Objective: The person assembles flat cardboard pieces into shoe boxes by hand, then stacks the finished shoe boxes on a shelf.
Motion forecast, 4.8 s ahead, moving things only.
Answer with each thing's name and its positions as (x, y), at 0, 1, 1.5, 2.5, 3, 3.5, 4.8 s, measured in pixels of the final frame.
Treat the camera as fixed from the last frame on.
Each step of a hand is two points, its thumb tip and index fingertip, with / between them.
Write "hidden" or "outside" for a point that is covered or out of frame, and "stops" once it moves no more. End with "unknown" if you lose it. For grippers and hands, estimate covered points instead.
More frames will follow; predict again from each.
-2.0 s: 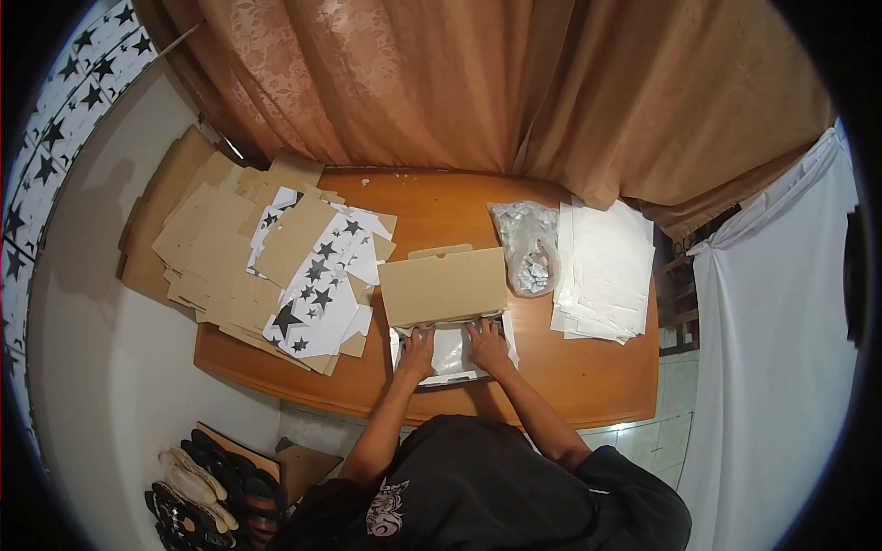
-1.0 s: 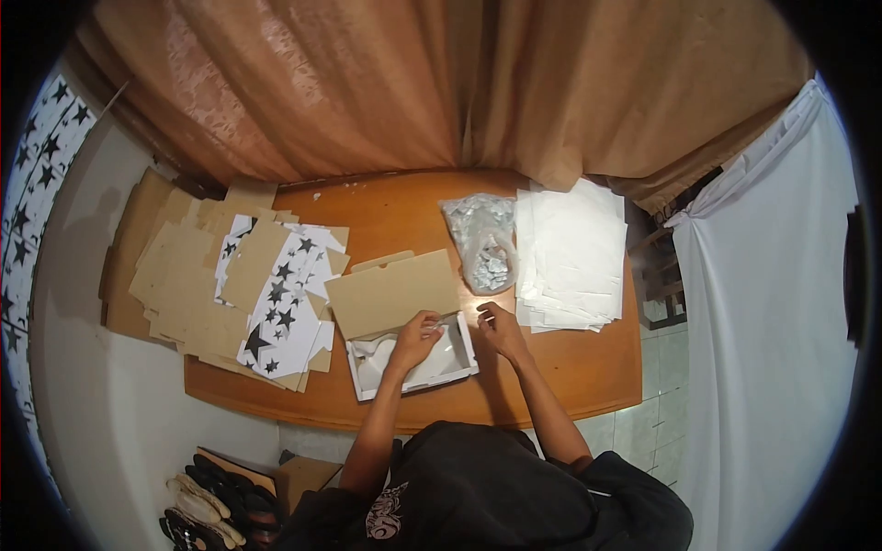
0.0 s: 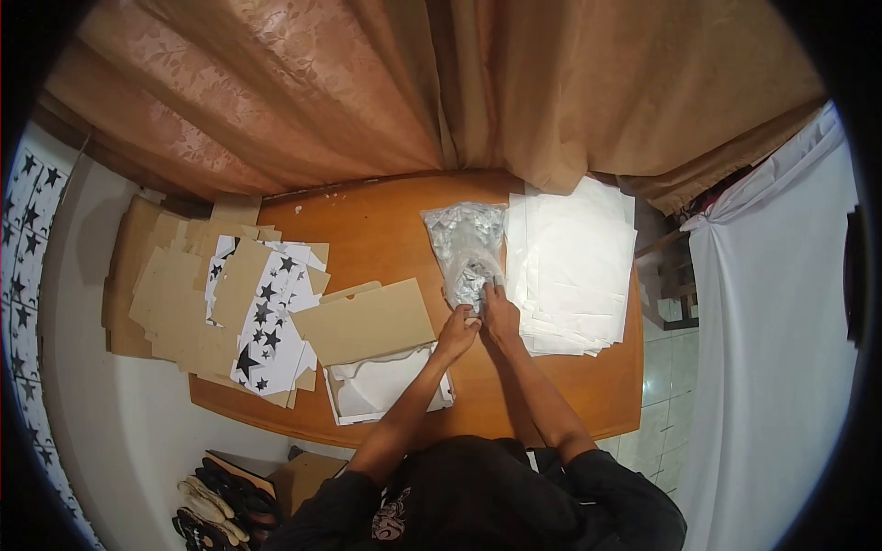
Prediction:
small silica gel packet: (473, 317) (390, 381) hidden hidden hidden hidden hidden
left hand: (478, 321)/(469, 307) (391, 384)/(388, 375) (312, 342)/(303, 332) (336, 407)/(317, 388) (348, 420)/(339, 405) (365, 422)/(368, 416) (440, 434)/(435, 416)
right hand: (487, 303)/(487, 296) (401, 380)/(396, 381) (415, 314)/(439, 281) (390, 415)/(395, 394) (391, 412)/(388, 398) (396, 425)/(385, 412) (425, 355)/(434, 325)

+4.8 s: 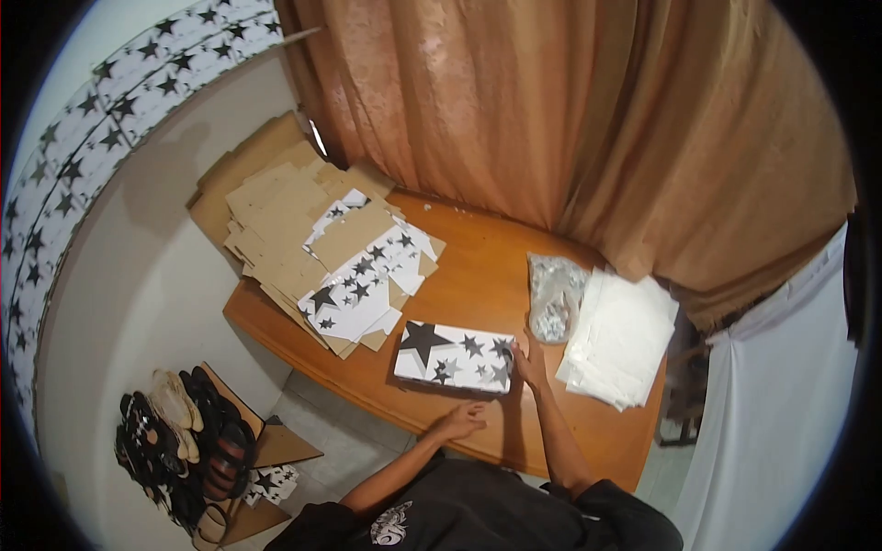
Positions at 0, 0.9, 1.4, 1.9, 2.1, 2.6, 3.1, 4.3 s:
star-patterned shoe box: (455, 358) (416, 397) (196, 521) hidden hidden hidden hidden hidden
left hand: (486, 425)/(484, 410) (436, 445)/(403, 437) outside unknown
right hand: (512, 345)/(524, 328) (464, 418)/(458, 373) (281, 537)/(239, 509) unknown

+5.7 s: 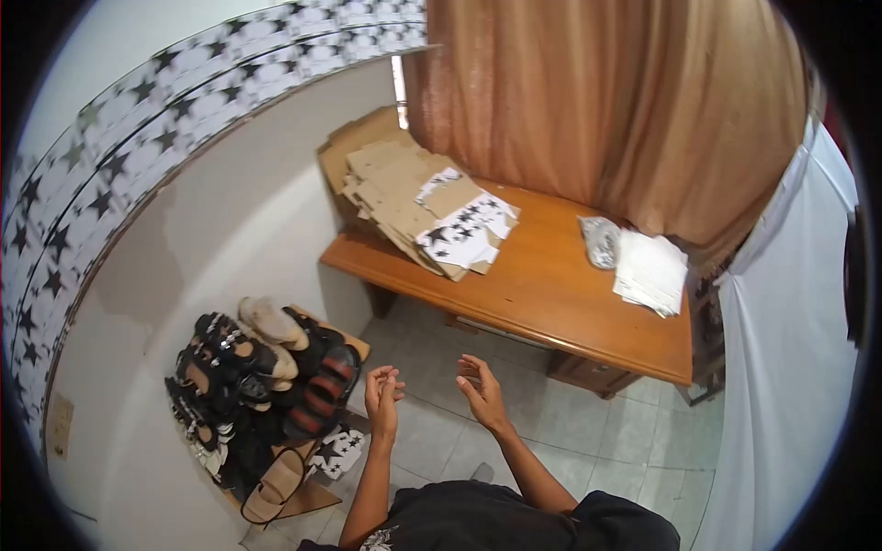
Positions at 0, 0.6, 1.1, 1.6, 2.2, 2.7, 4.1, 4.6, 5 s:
star-patterned folding shoe box: (464, 222) (464, 222) (464, 222) (461, 220) (461, 213) (471, 179) (579, 246) (572, 253) (571, 271)
left hand: (389, 377)/(391, 369) (497, 325)/(493, 323) (450, 260)/(449, 262) (451, 252)/(445, 256) (459, 244)/(451, 246) (488, 177)/(465, 166) (564, 199)/(563, 196) (557, 214)/(555, 206) (565, 241)/(559, 233)
right hand: (459, 379)/(465, 357) (538, 339)/(542, 326) (488, 268)/(492, 261) (474, 259)/(478, 255) (476, 241)/(478, 243) (487, 190)/(489, 181) (624, 232)/(622, 232) (608, 237)/(610, 230) (584, 258)/(593, 244)

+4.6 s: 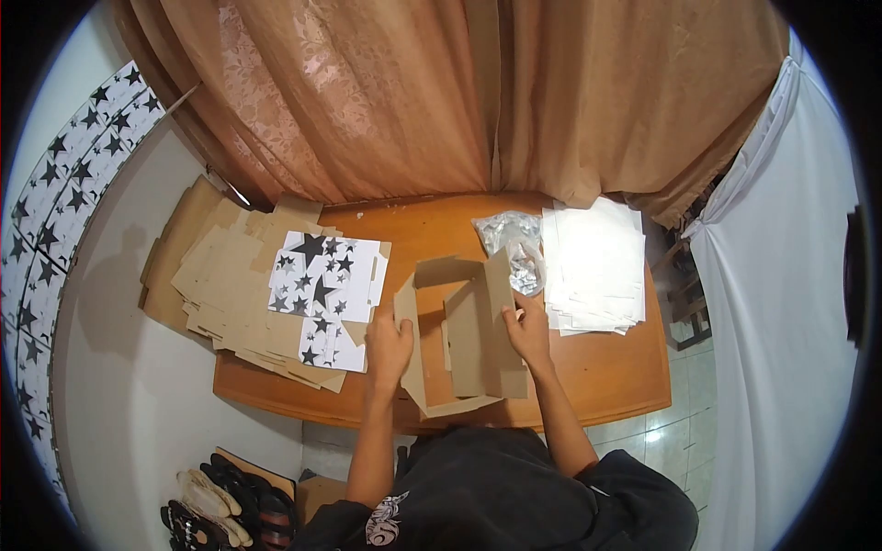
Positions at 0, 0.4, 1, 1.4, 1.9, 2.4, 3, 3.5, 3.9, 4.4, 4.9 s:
left hand: (402, 319)/(398, 299) (442, 323)/(432, 306) (468, 331)/(447, 299) (466, 334)/(446, 305) (456, 344)/(445, 316) (467, 382)/(446, 326) (470, 379)/(453, 333) (453, 341)/(437, 315) (409, 314)/(377, 300) (406, 328)/(391, 319) (394, 352)/(377, 336)
right hand: (506, 309)/(509, 290) (483, 325)/(494, 296) (469, 334)/(481, 301) (466, 342)/(473, 303) (458, 345)/(469, 304) (460, 339)/(466, 298) (452, 336)/(464, 294) (463, 349)/(471, 310) (479, 355)/(463, 314) (523, 338)/(516, 349) (488, 325)/(484, 316)

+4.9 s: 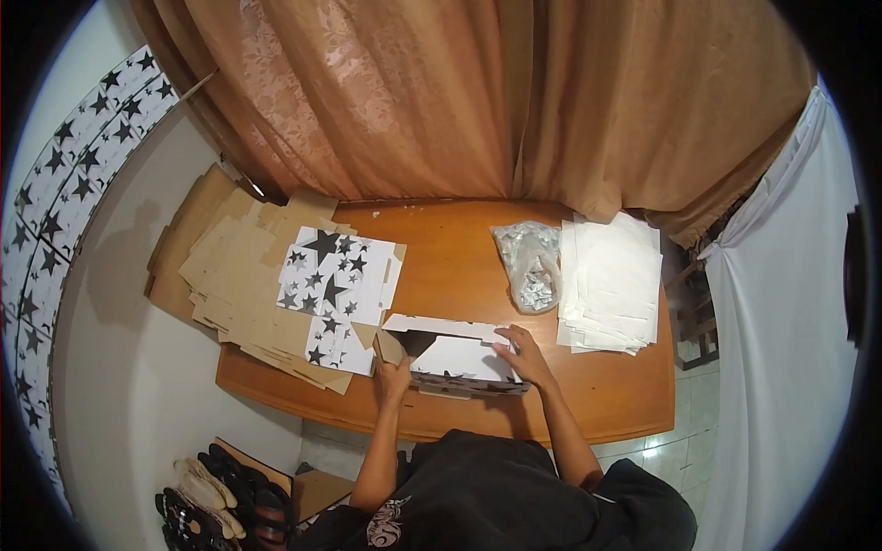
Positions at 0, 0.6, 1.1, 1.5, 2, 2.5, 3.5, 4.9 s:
star-patterned folding shoe box: (455, 354) (457, 363) (469, 364) stops
left hand: (404, 359)/(387, 342) (392, 375)/(389, 342) (426, 379)/(410, 348) (421, 385)/(410, 357) (426, 384)/(411, 358) (428, 394)/(417, 365) (435, 387)/(418, 352) (447, 402)/(442, 375)
right hand: (502, 341)/(498, 330) (519, 322)/(511, 332) (520, 330)/(518, 338) (521, 344)/(520, 341) (509, 359)/(515, 347) (501, 361)/(511, 340) (496, 392)/(503, 362) (495, 381)/(505, 364)

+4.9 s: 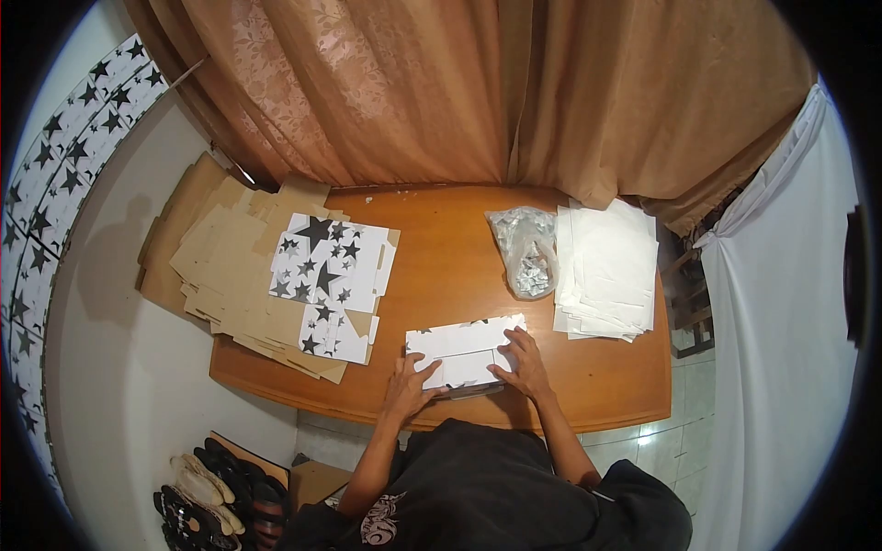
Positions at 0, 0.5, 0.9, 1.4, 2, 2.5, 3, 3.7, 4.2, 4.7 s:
star-patterned folding shoe box: (466, 354) (466, 347) (457, 302) (454, 333) (458, 325) (462, 322) (463, 334) (462, 341) (457, 336) (455, 331)
left hand: (445, 389)/(439, 363) (439, 370)/(397, 341) (422, 351)/(380, 333) (424, 378)/(405, 362) (389, 353)/(410, 352) (390, 317)/(398, 316) (392, 361)/(396, 357) (395, 337)/(402, 321) (400, 317)/(397, 312) (409, 372)/(403, 357)
right hand: (493, 368)/(502, 350) (498, 359)/(523, 328) (512, 336)/(527, 320) (503, 346)/(516, 324) (510, 335)/(490, 343) (516, 344)/(517, 351) (521, 363)/(526, 325) (516, 319)/(516, 298) (500, 311)/(511, 294) (510, 356)/(524, 334)

